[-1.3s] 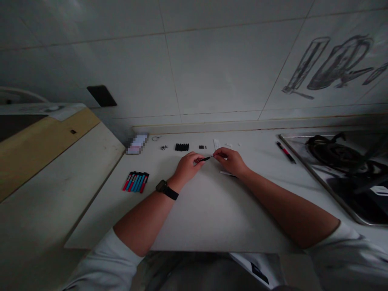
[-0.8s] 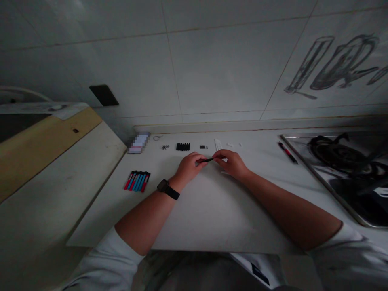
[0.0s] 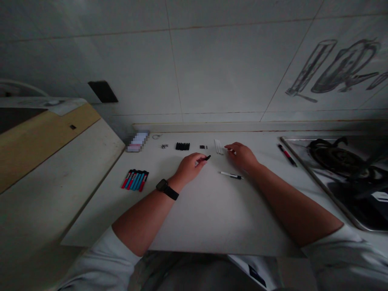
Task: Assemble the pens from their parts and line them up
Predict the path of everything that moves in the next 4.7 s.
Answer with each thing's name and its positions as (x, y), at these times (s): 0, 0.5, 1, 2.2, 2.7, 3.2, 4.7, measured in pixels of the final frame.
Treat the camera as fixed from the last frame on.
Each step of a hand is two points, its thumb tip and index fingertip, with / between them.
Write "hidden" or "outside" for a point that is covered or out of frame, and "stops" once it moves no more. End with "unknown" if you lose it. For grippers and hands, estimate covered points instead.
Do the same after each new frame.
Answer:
thin white ink refill: (221, 149) (221, 149) (223, 151) (230, 152) (233, 153) (235, 154) (223, 149)
right hand: (229, 151)/(225, 148) (226, 154)/(222, 152) (226, 154)/(223, 153) (229, 155)/(230, 156) unknown

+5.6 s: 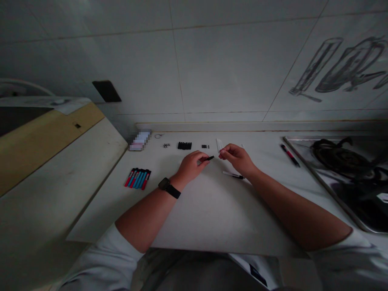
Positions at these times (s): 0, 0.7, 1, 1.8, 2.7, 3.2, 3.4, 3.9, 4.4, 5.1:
white pen barrel: (233, 175) (233, 175) (230, 175) (229, 151) (226, 157) (221, 158) stops
left hand: (209, 162)/(209, 160) (206, 159)/(207, 156) (206, 160)/(207, 157) (204, 159)/(206, 156) (207, 160)/(208, 159) (207, 159)/(207, 162) (206, 159)/(206, 162) (205, 156)/(203, 162) (205, 158)/(204, 158) (203, 155)/(203, 161)
right hand: (220, 151)/(223, 154) (227, 174)/(229, 171) (228, 176)/(228, 175) (226, 152)/(226, 151) (221, 158)/(219, 157) stops

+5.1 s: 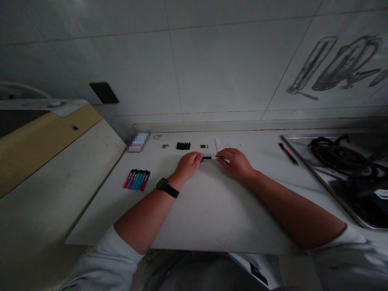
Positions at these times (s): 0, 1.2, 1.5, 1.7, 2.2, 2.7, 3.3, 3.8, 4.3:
white pen barrel: (219, 158) (219, 157) (219, 158) (219, 158) (219, 156) (219, 155) (237, 140) (238, 139) (278, 117)
black pen grip with tip: (207, 158) (207, 157) (207, 157) (207, 157) (206, 155) (214, 164) (232, 154) (233, 153) (266, 131)
left hand: (202, 155)/(202, 161) (203, 157)/(203, 163) (203, 158)/(204, 160) (204, 158)/(205, 160) (203, 157)/(203, 157) (212, 169)/(210, 173) stops
right hand: (218, 159)/(216, 158) (218, 159)/(214, 157) (218, 159)/(214, 157) (219, 159)/(214, 158) (220, 159)/(216, 157) (223, 149)/(220, 150) (239, 134)/(242, 129) (239, 133)/(243, 128) (280, 112)/(286, 104)

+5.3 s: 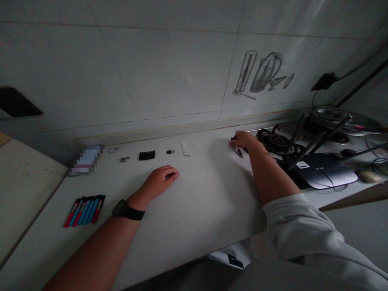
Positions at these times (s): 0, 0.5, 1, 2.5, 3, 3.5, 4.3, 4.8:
left hand: (178, 174)/(178, 177) (178, 175)/(179, 178) (178, 175)/(179, 178) (178, 176)/(179, 178) (178, 175)/(179, 177) (179, 175)/(180, 178) (126, 171)/(124, 174) (105, 200)/(94, 202)

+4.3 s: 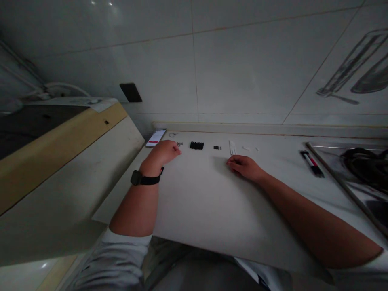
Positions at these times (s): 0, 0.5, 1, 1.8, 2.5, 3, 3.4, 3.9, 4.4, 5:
red pen barrel: (160, 176) (159, 176) (178, 174) (219, 168) (221, 163) stops
small white clicker piece: (257, 150) (257, 150) (257, 150) (257, 150) (257, 150) (259, 148) (260, 148) (235, 151) (231, 153) (232, 153)
left hand: (181, 154)/(178, 156) (162, 170)/(156, 169) (183, 171)/(181, 171) (221, 170)/(223, 168) (216, 168)/(217, 165) stops
right hand: (227, 163)/(229, 166) (227, 163)/(228, 166) (227, 164)/(229, 167) (220, 175)/(217, 170) (224, 162)/(223, 161) (261, 148)/(262, 148) (261, 148)/(260, 148) (235, 151)/(236, 151) (232, 154)/(232, 155) (233, 154)/(232, 155)

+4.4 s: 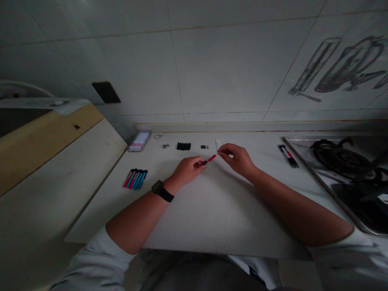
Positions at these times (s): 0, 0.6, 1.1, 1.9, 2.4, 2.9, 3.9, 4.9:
red pen barrel: (209, 160) (208, 160) (210, 160) (218, 173) (218, 182) stops
black pen grip: (190, 146) (190, 146) (190, 146) (190, 146) (190, 146) (190, 146) (190, 146) (196, 152)
left hand: (206, 167)/(207, 165) (206, 166)/(207, 164) (208, 167)/(208, 165) (210, 180)/(210, 176) (197, 159)/(198, 159) unknown
right hand: (218, 153)/(218, 154) (219, 153)/(218, 153) (214, 161)/(211, 157) (221, 175)/(220, 175) (224, 184)/(225, 184) (219, 180)/(215, 173) (196, 149)/(190, 146) (198, 154)/(196, 152)

